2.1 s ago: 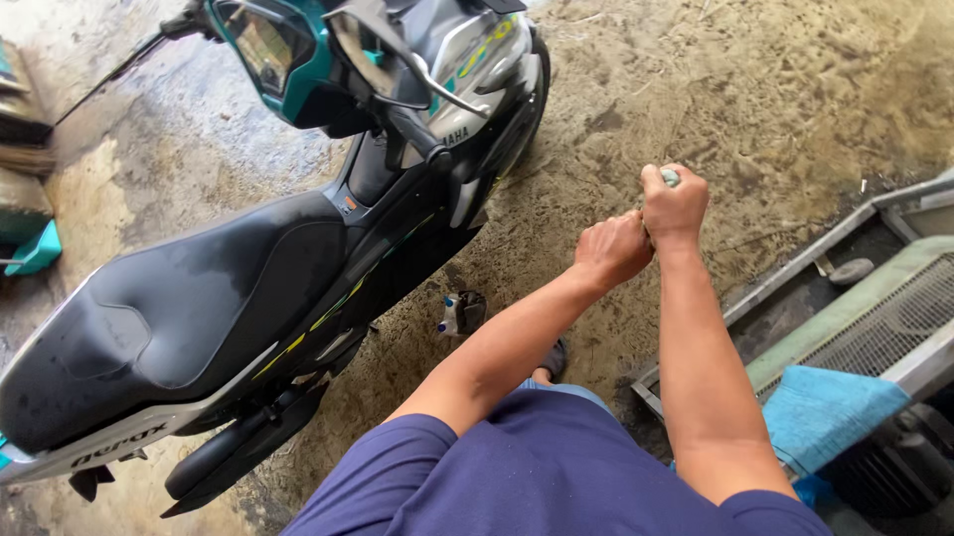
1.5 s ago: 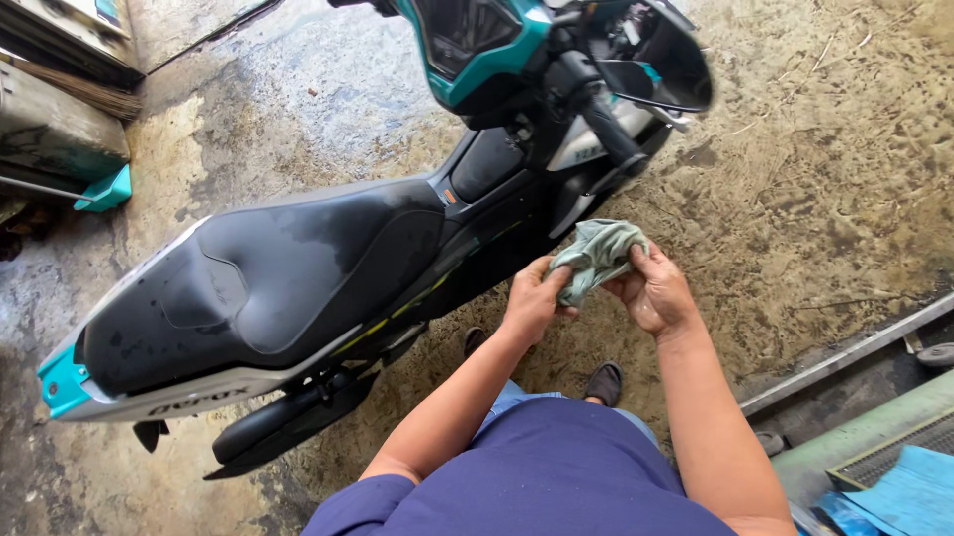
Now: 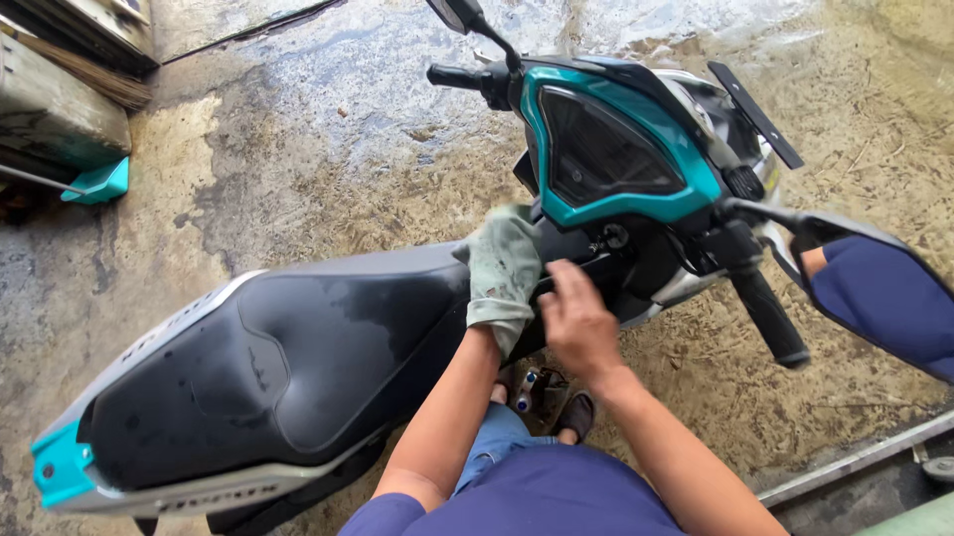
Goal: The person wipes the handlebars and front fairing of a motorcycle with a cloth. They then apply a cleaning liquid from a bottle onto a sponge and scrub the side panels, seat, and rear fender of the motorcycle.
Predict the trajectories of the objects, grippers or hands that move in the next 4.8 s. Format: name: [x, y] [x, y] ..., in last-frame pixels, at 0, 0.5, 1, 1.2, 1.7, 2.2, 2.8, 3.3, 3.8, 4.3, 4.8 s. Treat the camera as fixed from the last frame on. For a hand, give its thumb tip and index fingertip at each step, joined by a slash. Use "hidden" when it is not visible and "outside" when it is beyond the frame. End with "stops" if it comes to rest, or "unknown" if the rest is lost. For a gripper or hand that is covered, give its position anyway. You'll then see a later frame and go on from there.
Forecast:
pale green cloth: [502, 271] [520, 168] [525, 162] [533, 197] [518, 191] [545, 230] [605, 233] [604, 226] [599, 245] [599, 263] [595, 245]
left hand: [488, 236]/[517, 239] [536, 117]/[553, 130] [539, 109]/[555, 118] [567, 162]/[581, 169] [560, 165]/[572, 172] [581, 165]/[589, 166] [625, 288]/[649, 217] [608, 241]/[610, 227] [622, 225]/[640, 226] [591, 234]/[616, 215] [533, 225]/[585, 219]
right hand: [546, 295]/[553, 262] [630, 236]/[646, 231] [625, 235]/[640, 244] [627, 217]/[649, 212] [624, 216]/[641, 205] [622, 203]/[638, 201] [656, 284]/[615, 279] [662, 239]/[713, 240] [643, 224]/[674, 210] [619, 256]/[643, 235] [620, 252]/[632, 227]

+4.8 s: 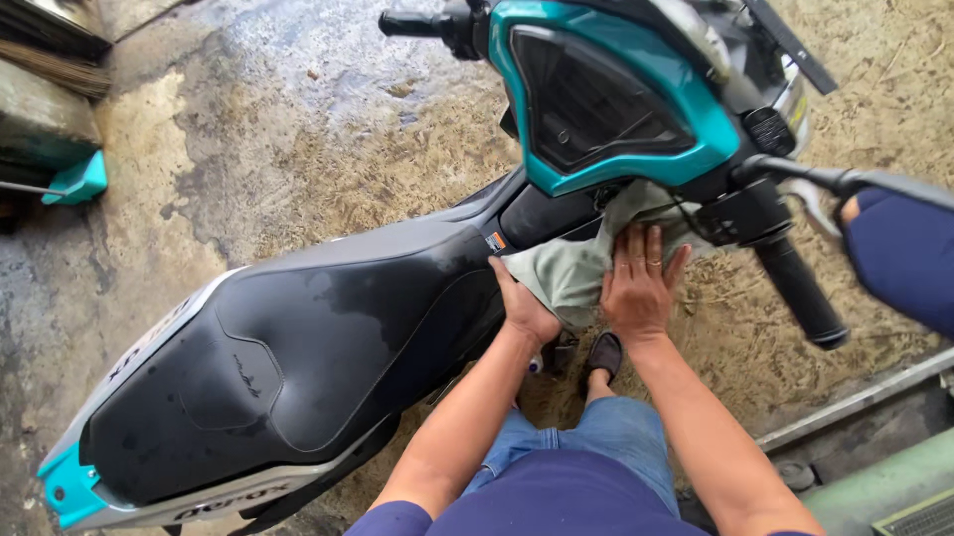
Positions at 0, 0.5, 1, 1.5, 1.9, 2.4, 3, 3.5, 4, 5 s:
pale green cloth: [578, 265] [521, 222] [507, 212] [503, 198] [490, 223] [538, 252] [521, 273] [582, 281] [601, 326] [555, 315]
left hand: [501, 247]/[564, 236] [483, 223]/[492, 217] [485, 265]/[500, 248] [486, 233]/[481, 204] [495, 270]/[500, 274] [510, 280]/[510, 288] [501, 285]/[510, 279] [562, 293]/[570, 287] [571, 380]/[582, 362] [511, 308]/[515, 289]
right hand: [610, 267]/[624, 237] [503, 220]/[515, 192] [505, 225]/[511, 203] [513, 189]/[521, 170] [508, 212]/[509, 201] [521, 270]/[537, 254] [524, 261]/[536, 243] [612, 245]/[631, 230] [591, 298]/[610, 286] [566, 303]/[578, 289]

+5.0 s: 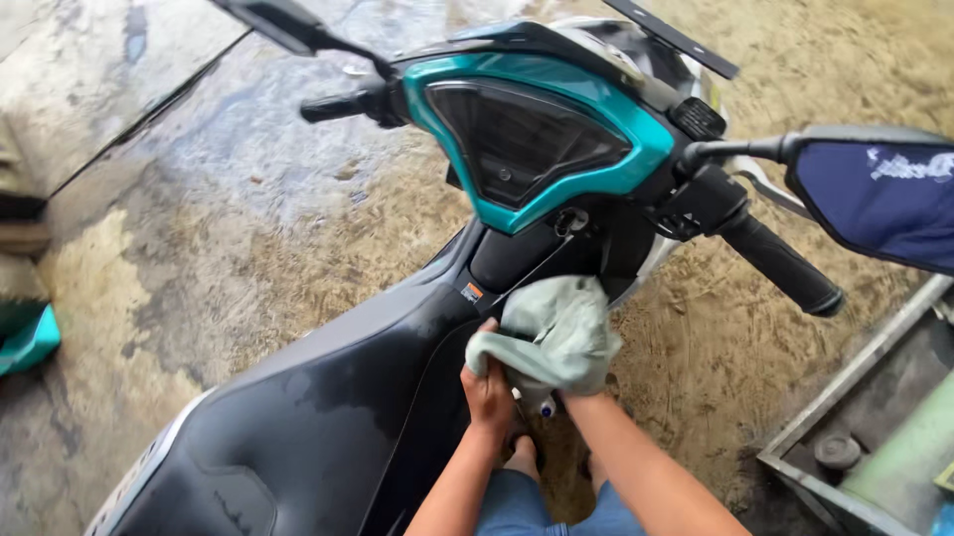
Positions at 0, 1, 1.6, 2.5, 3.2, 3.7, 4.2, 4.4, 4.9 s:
pale green cloth: [549, 333] [470, 183] [428, 204] [425, 177] [489, 204] [601, 277] [673, 251] [623, 226] [609, 228]
left hand: [495, 341]/[492, 318] [449, 136]/[469, 130] [433, 173]/[451, 171] [449, 148]/[442, 143] [527, 174]/[523, 169] [618, 260]/[619, 251] [687, 190]/[680, 175] [690, 201]/[668, 183] [638, 253]/[624, 222]
right hand: [556, 317]/[563, 297] [493, 229]/[487, 215] [457, 211]/[452, 185] [442, 202]/[446, 180] [513, 219]/[515, 209] [655, 307]/[666, 263] [747, 258]/[723, 249] [701, 237]/[707, 216] [642, 257]/[646, 229]

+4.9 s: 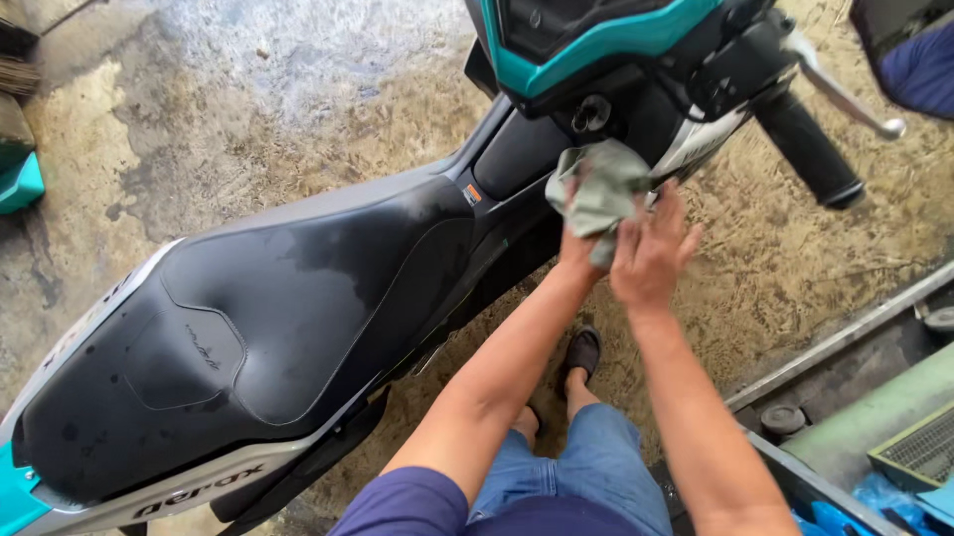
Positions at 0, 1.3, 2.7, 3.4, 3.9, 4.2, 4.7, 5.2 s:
pale green cloth: [599, 191] [466, 152] [381, 354] [478, 269] [522, 211] [475, 271] [488, 233] [443, 242]
left hand: [625, 223]/[616, 186] [463, 158]/[445, 149] [394, 345]/[384, 345] [476, 305]/[474, 299] [507, 249]/[507, 227] [486, 338]/[459, 320] [482, 298]/[462, 285] [421, 322]/[421, 321]
right hand: [625, 224]/[636, 195] [460, 146]/[466, 106] [396, 352]/[384, 346] [465, 289]/[469, 263] [511, 216]/[533, 194] [469, 302]/[476, 291] [461, 257]/[473, 234] [408, 272]/[422, 243]

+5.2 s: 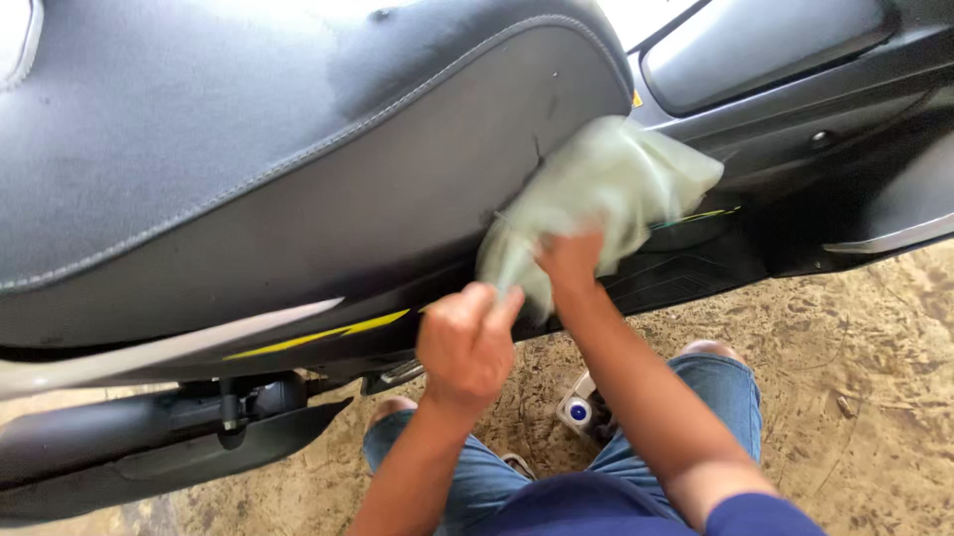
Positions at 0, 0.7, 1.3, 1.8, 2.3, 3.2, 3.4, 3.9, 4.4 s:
pale green cloth: [596, 194] [382, 213] [433, 224] [435, 169] [444, 193] [435, 138] stops
white bottle with blue nozzle: [608, 362] [608, 362] [608, 362] [608, 362] [608, 362] [608, 362] [608, 362] [608, 362] [558, 343]
small plastic caddy of cleaning supplies: [590, 409] [590, 409] [590, 409] [590, 409] [590, 409] [541, 361] [528, 346] [543, 360] [534, 356]
left hand: [497, 300]/[502, 295] [276, 367]/[272, 360] [295, 363]/[293, 348] [521, 184]/[488, 118] [651, 239]/[657, 216] [536, 386]/[539, 373] [516, 379]/[514, 366] [536, 361]/[532, 354] [552, 356]/[541, 329]
right hand: [504, 222]/[551, 187] [314, 325]/[323, 245] [390, 275]/[401, 173] unknown

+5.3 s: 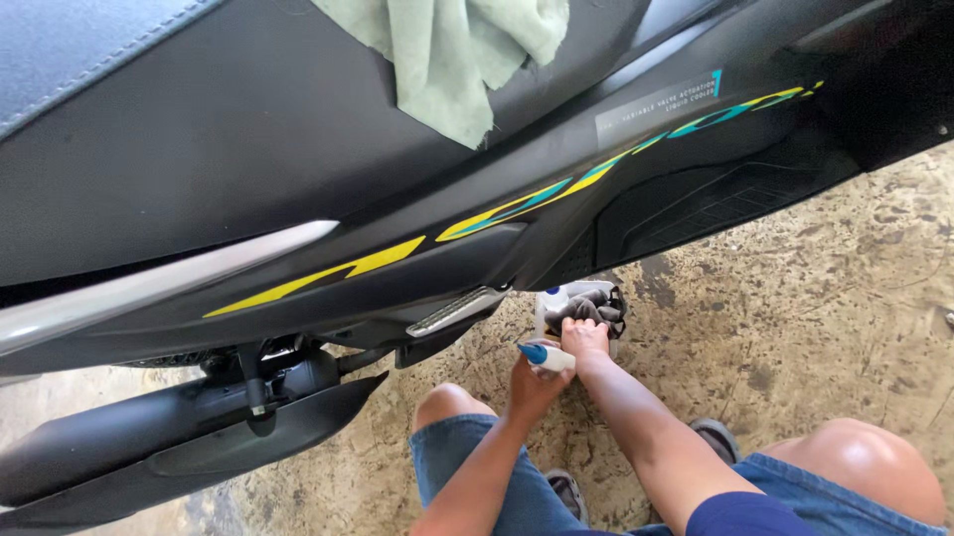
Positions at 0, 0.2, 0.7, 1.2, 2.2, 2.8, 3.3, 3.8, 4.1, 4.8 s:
white bottle with blue nozzle: [549, 356] [549, 353] [688, 408] hidden outside [813, 162] [830, 134] outside [953, 66] [882, 103]
brown sponge: hidden hidden [621, 333] [713, 224] [779, 148] [623, 228] [607, 222] [590, 223] [773, 146] [617, 214]
left hand: [571, 368]/[554, 346] [574, 369]/[556, 345] [598, 362]/[581, 315] [628, 286]/[592, 240] [598, 230]/[569, 215] [551, 261]/[530, 246] [534, 260]/[540, 242] [559, 245]/[570, 230] [558, 242]/[565, 227] [569, 231]/[563, 212]
right hand: [566, 335]/[570, 326] [568, 336]/[571, 334] [628, 327]/[618, 318] [702, 235]/[702, 215] [765, 183]/[783, 158] [642, 247]/[625, 215] [625, 232]/[626, 215] [595, 251]/[592, 219] [752, 176]/[754, 143] [599, 229]/[604, 191]

